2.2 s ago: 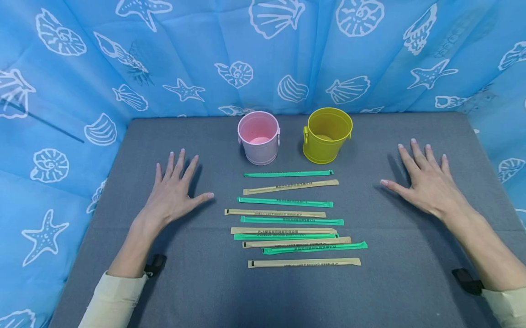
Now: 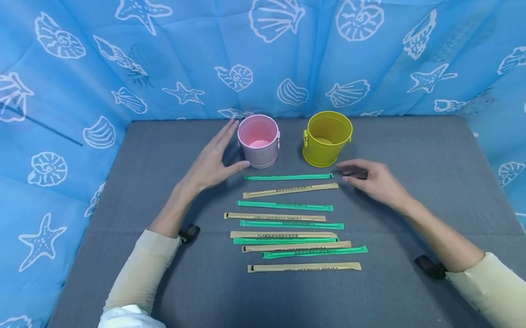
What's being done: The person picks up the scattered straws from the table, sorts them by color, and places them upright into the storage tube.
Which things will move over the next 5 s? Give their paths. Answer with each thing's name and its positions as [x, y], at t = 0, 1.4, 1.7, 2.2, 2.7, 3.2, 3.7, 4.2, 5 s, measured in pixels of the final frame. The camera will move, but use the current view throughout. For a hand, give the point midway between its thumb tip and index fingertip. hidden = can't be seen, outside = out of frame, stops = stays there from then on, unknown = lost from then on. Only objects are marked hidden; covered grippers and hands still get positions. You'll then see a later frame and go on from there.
green wrapped straw: [288, 178] [288, 178] [288, 178] [292, 176] [293, 177] [294, 172] [304, 170] [322, 161] [324, 124]
left hand: [249, 143] [260, 129] stops
right hand: [346, 173] [325, 177] [323, 177] [326, 178] [330, 178] [331, 175] [343, 166] [363, 148] [372, 110]

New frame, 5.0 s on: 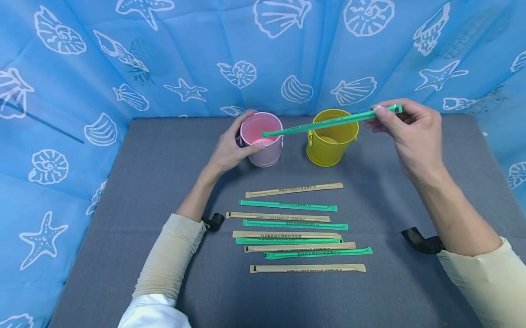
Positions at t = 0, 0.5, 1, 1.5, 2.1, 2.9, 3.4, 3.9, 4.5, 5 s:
green wrapped straw: [330, 122] [314, 107] [309, 113] [296, 117] [288, 125] [283, 127] stops
right hand: [380, 108] [359, 98] [346, 102] [330, 104] [314, 109] [303, 114] [312, 121] [319, 136] [334, 154] [339, 172]

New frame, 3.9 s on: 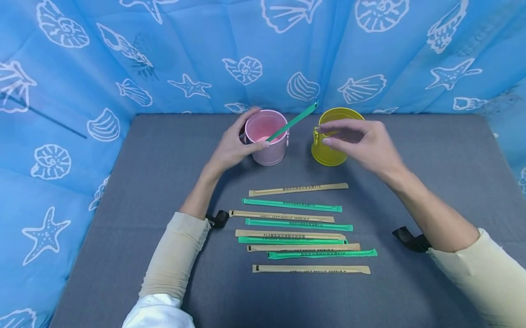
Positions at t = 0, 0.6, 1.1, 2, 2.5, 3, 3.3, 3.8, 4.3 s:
right hand: [327, 136] [341, 154] [346, 172] [337, 201] [334, 208] [332, 208] [331, 210] [331, 207] [337, 192]

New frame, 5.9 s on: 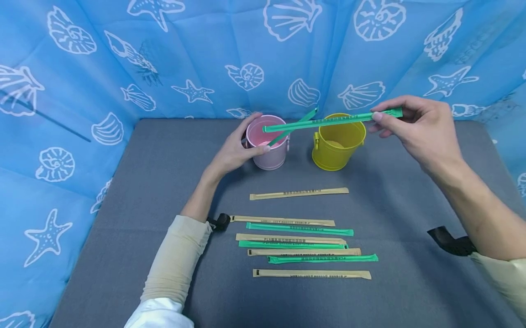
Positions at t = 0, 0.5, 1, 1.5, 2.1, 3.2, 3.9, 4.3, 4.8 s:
green wrapped straw: [332, 121] [325, 118] [310, 116] [299, 121] [294, 126] stops
right hand: [379, 114] [363, 106] [343, 98] [326, 100] [311, 111] [326, 125] [346, 156] [352, 172] [352, 191]

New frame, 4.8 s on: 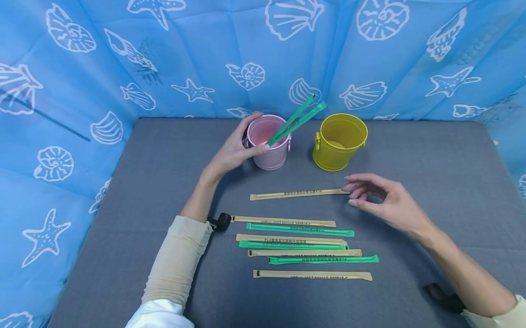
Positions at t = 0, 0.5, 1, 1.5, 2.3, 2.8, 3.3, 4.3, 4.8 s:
green wrapped straw: [301, 230] [301, 230] [301, 230] [301, 229] [303, 228] [308, 224] [321, 200] [338, 145] [336, 121]
right hand: [353, 192] [351, 209] [347, 225] [344, 233] [345, 228] [350, 218] [366, 196] [394, 138] [384, 113]

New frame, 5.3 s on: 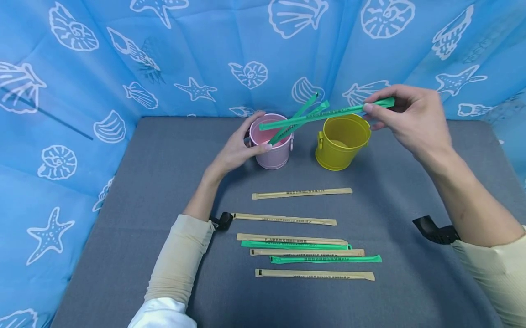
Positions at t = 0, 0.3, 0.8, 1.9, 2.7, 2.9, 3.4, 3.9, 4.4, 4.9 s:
green wrapped straw: [326, 115] [323, 119] [315, 123] [297, 121] stops
right hand: [371, 106] [362, 106] [350, 107] [315, 107] [326, 113] [333, 120] [346, 149] [354, 173] [358, 196] [352, 222]

